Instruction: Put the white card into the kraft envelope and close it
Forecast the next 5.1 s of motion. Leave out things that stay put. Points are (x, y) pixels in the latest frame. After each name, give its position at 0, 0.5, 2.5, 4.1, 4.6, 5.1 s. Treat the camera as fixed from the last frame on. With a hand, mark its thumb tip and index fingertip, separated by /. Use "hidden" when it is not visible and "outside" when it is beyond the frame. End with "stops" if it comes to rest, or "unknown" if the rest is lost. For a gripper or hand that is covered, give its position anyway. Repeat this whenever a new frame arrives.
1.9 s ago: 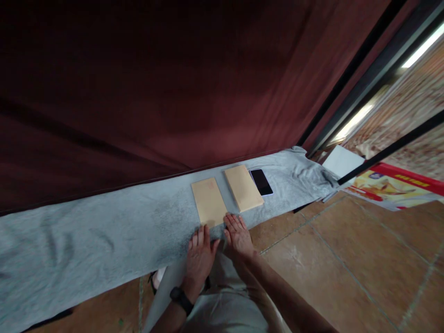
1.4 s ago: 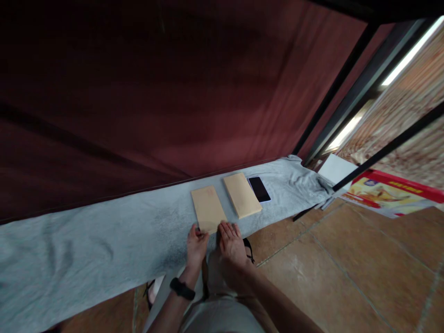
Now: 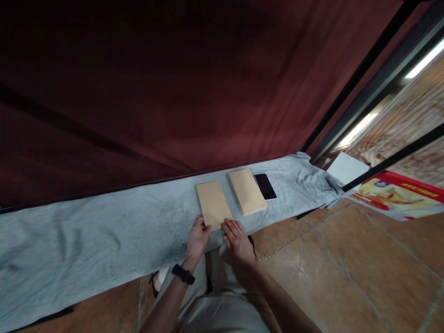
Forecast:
kraft paper envelope: (214, 204) (214, 204) (215, 208) (244, 189) stops
left hand: (211, 227)/(208, 221) (224, 241)/(223, 228) (210, 226)/(206, 229) unknown

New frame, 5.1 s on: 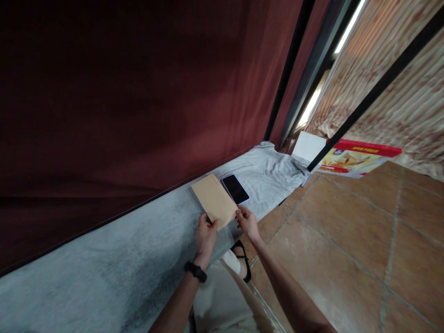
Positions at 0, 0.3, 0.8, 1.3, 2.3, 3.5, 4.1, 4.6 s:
left hand: (217, 220)/(209, 215) (216, 220)/(205, 213) (229, 217)/(226, 204) (230, 218)/(228, 203) (224, 200)/(220, 188) (230, 240)/(229, 223) (233, 238)/(229, 222) (225, 242)/(219, 225)
right hand: (237, 211)/(236, 206) (237, 211)/(235, 207) (237, 212)/(234, 209) (237, 213)/(234, 210) (237, 214)/(234, 211) (237, 213)/(238, 211) (239, 210)/(242, 208) (244, 204)/(245, 205)

